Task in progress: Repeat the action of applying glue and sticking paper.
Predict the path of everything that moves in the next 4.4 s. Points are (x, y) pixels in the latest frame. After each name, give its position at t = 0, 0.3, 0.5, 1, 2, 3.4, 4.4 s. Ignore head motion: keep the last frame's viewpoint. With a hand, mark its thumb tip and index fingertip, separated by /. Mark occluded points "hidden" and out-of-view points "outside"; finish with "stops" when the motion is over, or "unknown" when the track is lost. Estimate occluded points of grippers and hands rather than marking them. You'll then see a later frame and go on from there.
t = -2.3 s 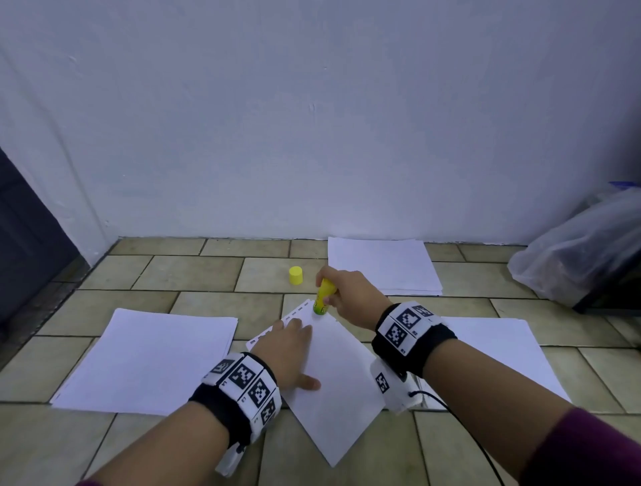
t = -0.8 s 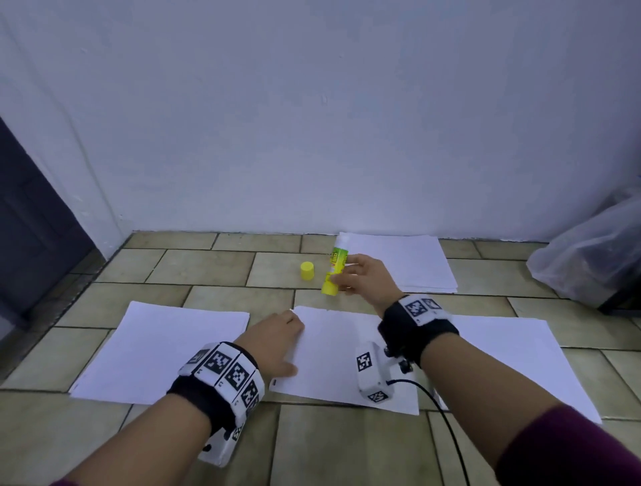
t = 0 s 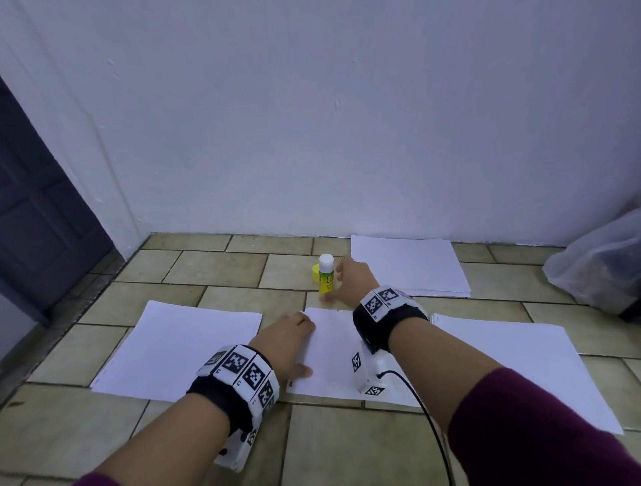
white perforated paper sheet: (353, 356) (377, 367) (377, 367) (377, 367) (377, 367) (377, 367) hidden
white perforated paper sheet: (526, 363) (526, 363) (526, 363) (535, 375) (372, 355) (371, 359) (367, 361)
left hand: (316, 366)/(317, 320) (319, 366)/(319, 318) (322, 368)/(321, 318) (321, 369)/(321, 320) (319, 377)/(322, 325) (305, 372)/(313, 325) (308, 378)/(312, 326)
right hand: (320, 297)/(337, 271) (402, 327)/(426, 291) (458, 382)/(486, 333) (473, 357)/(483, 337) (325, 340)/(344, 327) (325, 355)/(338, 329) (334, 372)/(339, 329)

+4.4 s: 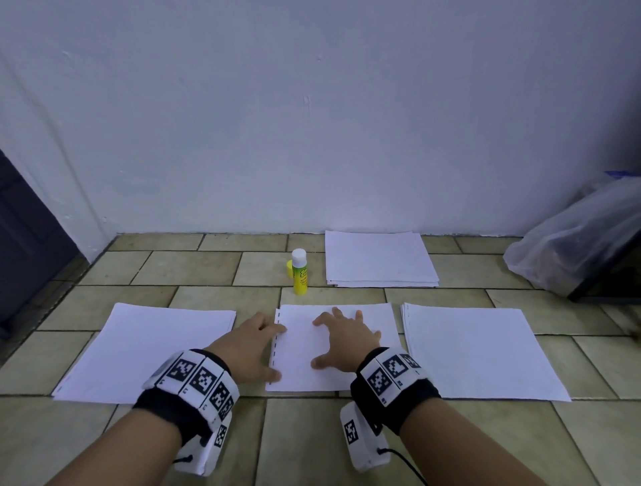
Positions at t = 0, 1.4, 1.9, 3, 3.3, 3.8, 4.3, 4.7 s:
white perforated paper sheet: (334, 347) (329, 347) (324, 386) (320, 380) (322, 383) (314, 367) (327, 346) (325, 348)
left hand: (283, 371)/(287, 320) (277, 379)/(287, 311) (313, 374)/(314, 340) (286, 367)/(282, 314) (302, 361)/(313, 317) (268, 351)/(268, 334) (282, 361)/(268, 310) (283, 361)/(268, 309)
right hand: (309, 365)/(314, 323) (361, 329)/(368, 322) (317, 355)/(327, 334) (332, 361)/(337, 317) (335, 358)/(332, 330) (284, 373)/(294, 329) (285, 359)/(276, 314) (355, 321)/(355, 303)

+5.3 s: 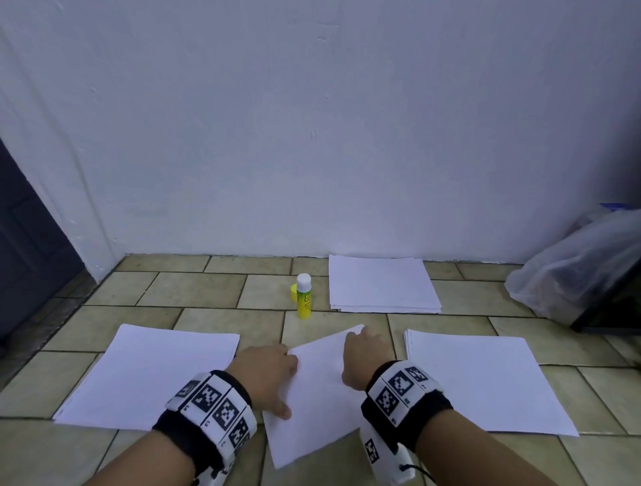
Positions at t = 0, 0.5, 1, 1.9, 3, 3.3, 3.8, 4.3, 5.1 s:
white perforated paper sheet: (322, 393) (330, 407) (336, 406) (325, 381) (328, 376) (352, 373) (399, 275) (378, 278) (378, 281)
left hand: (292, 408)/(295, 366) (306, 403)/(304, 333) (306, 404)/(299, 337) (294, 405)/(275, 334) (289, 412)/(272, 334) (282, 409)/(275, 332) (278, 413)/(273, 332) stops
right hand: (346, 363)/(353, 341) (324, 390)/(299, 349) (345, 378)/(348, 342) (363, 419)/(354, 332) (368, 384)/(363, 343) (403, 367)/(382, 341) (453, 298)/(433, 284) (405, 284)/(401, 265) (400, 284)/(401, 277)

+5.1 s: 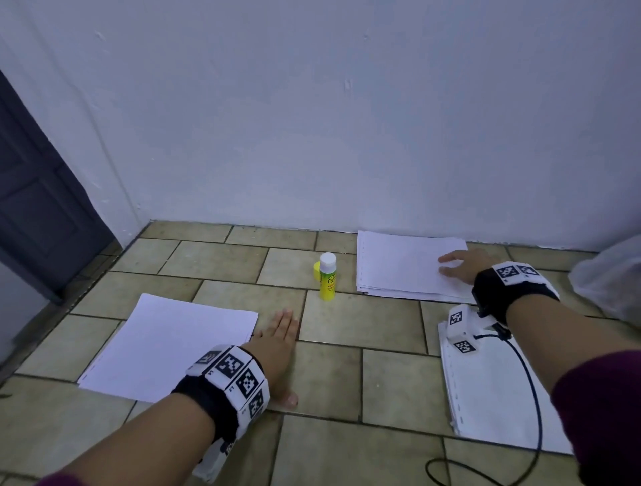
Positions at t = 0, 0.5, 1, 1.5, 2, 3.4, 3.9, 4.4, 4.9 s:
yellow glue stick: (327, 276) (327, 276) (327, 276) (327, 276) (327, 276) (327, 276) (357, 270) (398, 287) (382, 292)
white perforated paper sheet: (170, 346) (170, 346) (170, 346) (165, 349) (165, 348) (327, 368) (329, 365) (332, 357) (331, 360)
left hand: (294, 397)/(295, 313) (294, 398)/(293, 313) (265, 359)/(229, 319) (222, 356)/(229, 324) (229, 355)/(227, 356) (342, 400)/(334, 335) (348, 396)/(335, 333) (354, 386)/(336, 325) (354, 385)/(336, 324)
right hand: (438, 268)/(439, 259) (441, 383)/(464, 313) (453, 383)/(455, 341) (448, 376)/(448, 338) (446, 371)/(443, 340) (343, 296)/(354, 272) (351, 260)/(351, 261) (396, 295)/(403, 276) (379, 300)/(379, 286)

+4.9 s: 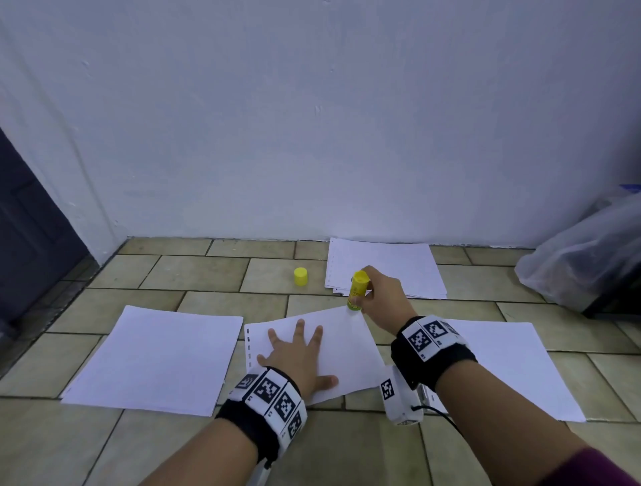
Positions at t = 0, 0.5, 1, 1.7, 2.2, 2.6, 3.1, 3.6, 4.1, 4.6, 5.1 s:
yellow glue stick: (358, 291) (372, 326) (396, 332) (372, 291) (330, 283) (358, 329) (395, 342) (397, 298) (347, 285) (376, 323) (400, 303)
white perforated paper sheet: (314, 358) (314, 355) (316, 358) (328, 373) (318, 368) (321, 368) (319, 375) (320, 375) (315, 371) (316, 371) (325, 390)
left hand: (337, 378)/(317, 324) (336, 379)/(319, 325) (313, 362)/(321, 335) (329, 392)/(323, 339) (327, 389)/(319, 335) (324, 387)/(319, 335) (309, 376)/(314, 336) (325, 373)/(337, 342) (320, 376)/(330, 334) (319, 375)/(338, 341) (327, 382)/(321, 339)
right hand: (355, 298)/(355, 285) (371, 333)/(366, 322) (391, 338)/(392, 330) (367, 287)/(381, 282) (328, 289)/(327, 272) (358, 338)/(349, 320) (388, 343)/(396, 332) (396, 289)/(402, 291) (345, 290)/(349, 275) (375, 331)/(369, 312) (397, 294)/(404, 296)

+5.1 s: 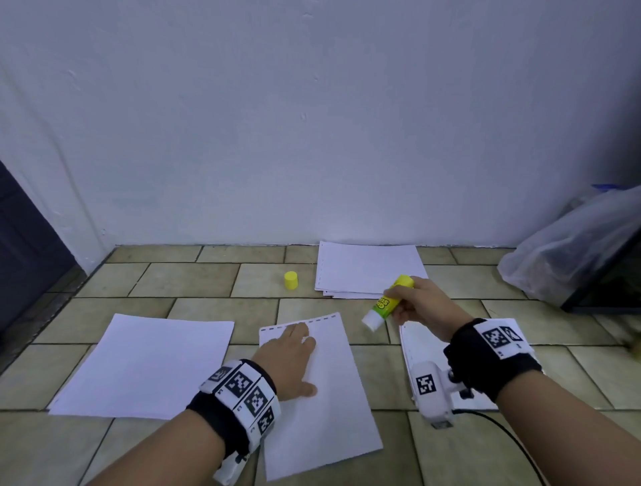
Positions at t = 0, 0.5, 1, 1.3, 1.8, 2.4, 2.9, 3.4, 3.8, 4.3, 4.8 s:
yellow glue stick: (388, 303) (337, 292) (316, 299) (367, 328) (401, 314) (325, 271) (300, 286) stops
white perforated paper sheet: (317, 391) (328, 379) (330, 379) (331, 379) (328, 379) (335, 360) stops
white perforated paper sheet: (473, 364) (473, 364) (473, 364) (473, 364) (473, 364) (473, 364) (473, 364) (473, 364) (471, 361) (482, 354) (390, 330)
left hand: (318, 383)/(311, 341) (314, 388)/(301, 338) (312, 386)/(301, 331) (314, 387)/(302, 335) (276, 360)/(301, 327) (282, 370)/(288, 323) stops
right hand: (384, 293)/(391, 296) (332, 292)/(344, 279) (314, 304)/(314, 285) (368, 334)/(360, 317) (398, 320)/(408, 304) (318, 276)/(321, 267) (293, 301)/(301, 274) (411, 346)/(442, 304) (430, 382)/(447, 326) (431, 335)/(454, 342) (352, 327)/(357, 327)

